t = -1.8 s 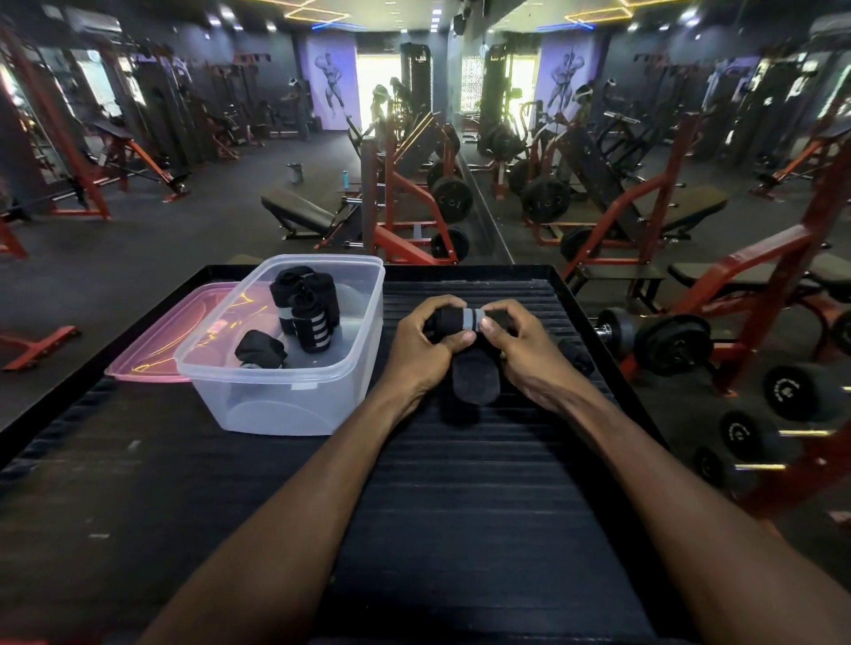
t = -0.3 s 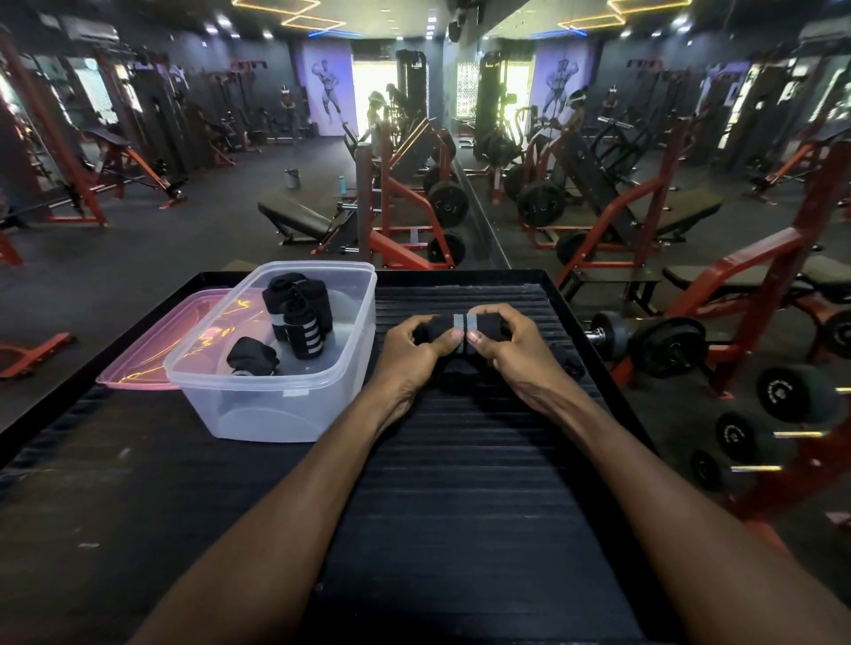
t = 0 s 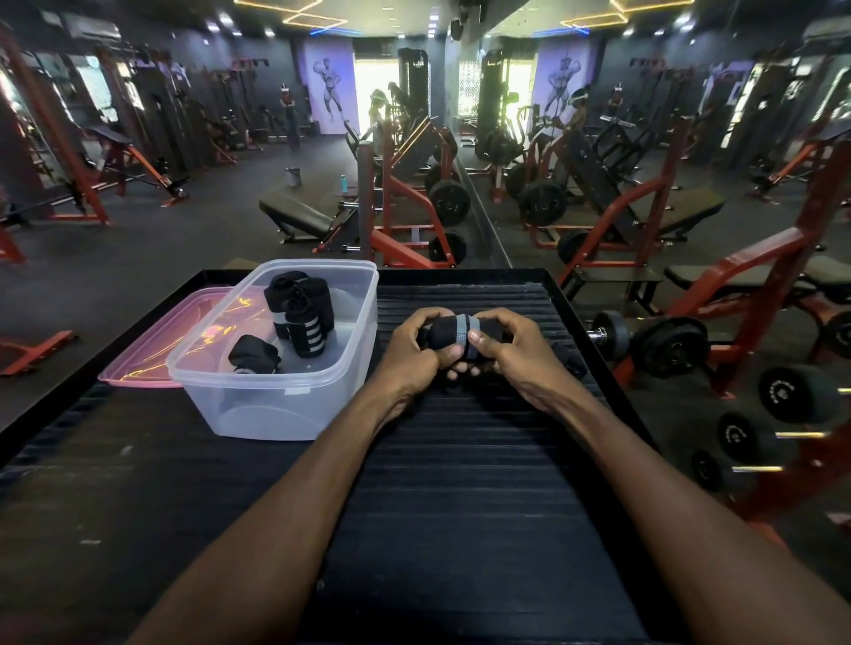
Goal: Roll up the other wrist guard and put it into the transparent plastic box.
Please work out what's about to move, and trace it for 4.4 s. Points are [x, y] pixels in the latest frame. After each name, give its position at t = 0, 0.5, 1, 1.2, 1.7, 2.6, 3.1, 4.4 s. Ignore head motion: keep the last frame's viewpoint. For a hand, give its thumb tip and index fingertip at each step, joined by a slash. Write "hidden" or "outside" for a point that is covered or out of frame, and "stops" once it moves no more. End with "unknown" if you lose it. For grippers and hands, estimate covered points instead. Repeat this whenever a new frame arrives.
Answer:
black wrist guard with grey stripe: [461, 334] [463, 337] [467, 348] [468, 358] [454, 377] [462, 374] [462, 374] hidden
small black rolled wrap: [254, 355] [254, 355] [254, 355] [254, 355] [254, 355] [254, 355] [248, 362] [247, 305]
left hand: [461, 350]/[458, 323] [458, 350]/[463, 323] [466, 349]/[460, 326] [459, 358]/[451, 330] [420, 317]/[431, 319] [239, 330]/[242, 313] [224, 321]/[240, 310] [250, 325]/[239, 277]
right hand: [470, 333]/[469, 326] [464, 357]/[465, 335] [462, 373]/[461, 338] [460, 381]/[467, 357] [440, 404]/[457, 345] [295, 349]/[305, 359] [243, 381]/[257, 374] [256, 308]/[245, 286]

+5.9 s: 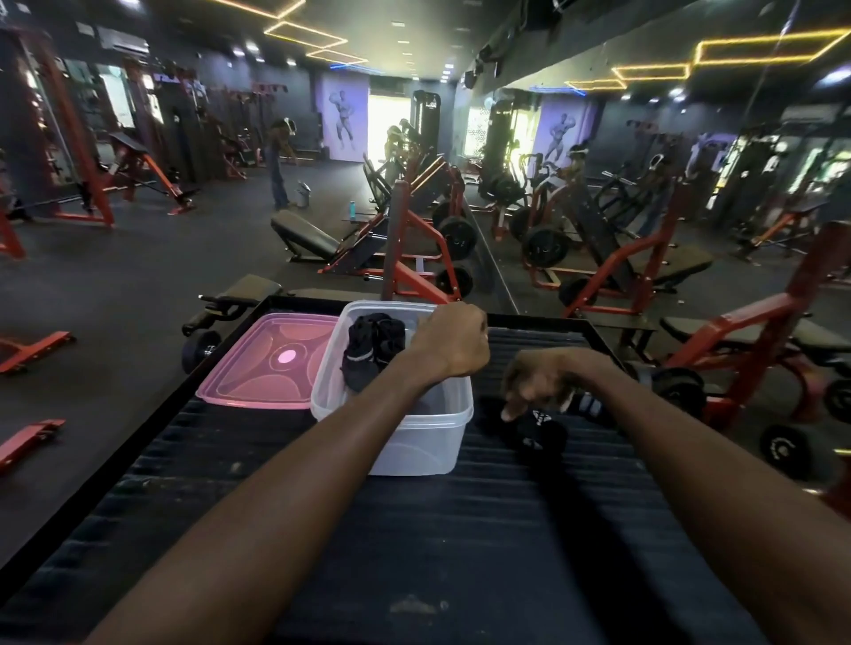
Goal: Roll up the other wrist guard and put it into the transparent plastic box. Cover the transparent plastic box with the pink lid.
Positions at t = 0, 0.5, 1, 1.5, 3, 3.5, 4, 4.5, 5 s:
black wrist guard with grey stripe: [539, 427] [520, 321] [372, 341] [347, 373] [351, 384] stops
black wrist guard with grey stripe: [588, 404] [588, 404] [588, 404] [588, 404] [594, 402] [501, 321] [416, 359] [387, 381] [383, 382]
left hand: [476, 340]/[479, 350] [425, 320]/[428, 330] [343, 336]/[344, 330] [330, 350]/[331, 339] [473, 342]/[476, 353] [427, 298]/[438, 295] [383, 313]/[392, 309] [363, 329]/[370, 330] [351, 329]/[362, 332]
right hand: [511, 417]/[520, 409] [498, 321]/[505, 302] [385, 363]/[376, 342] [349, 391]/[345, 373] [574, 413]/[577, 388] [479, 334]/[484, 284] [416, 360]/[423, 337] [380, 377]/[386, 356] [375, 382]/[399, 334]

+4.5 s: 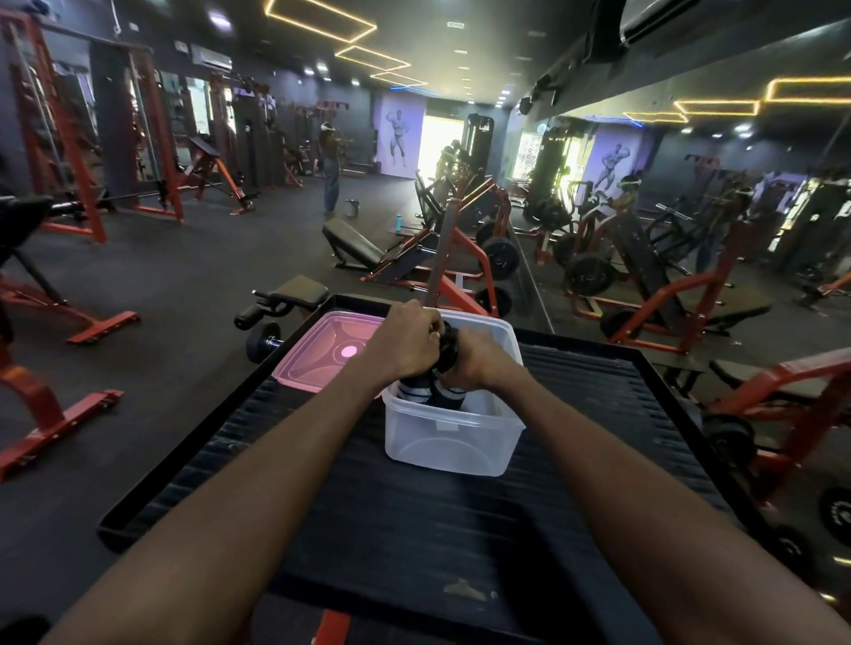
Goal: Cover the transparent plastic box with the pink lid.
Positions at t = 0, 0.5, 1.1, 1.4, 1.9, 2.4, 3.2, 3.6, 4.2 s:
pink plastic lid: [340, 351] [340, 351] [341, 352] [344, 359] [354, 257] [418, 276] [457, 351] stops
left hand: [431, 332]/[436, 334] [420, 331]/[428, 335] [391, 387]/[381, 386] [395, 393]/[379, 392] [298, 238]/[286, 244] [347, 271]/[365, 290] [395, 339]/[377, 343] [394, 352]/[378, 358] [417, 343]/[404, 337]
right hand: [439, 379]/[445, 360] [434, 383]/[459, 342] [402, 322]/[400, 330] [379, 338]/[377, 345] [384, 303]/[377, 313] [464, 312]/[463, 303] [513, 363]/[519, 376] [502, 365]/[524, 363] [471, 360]/[490, 356]

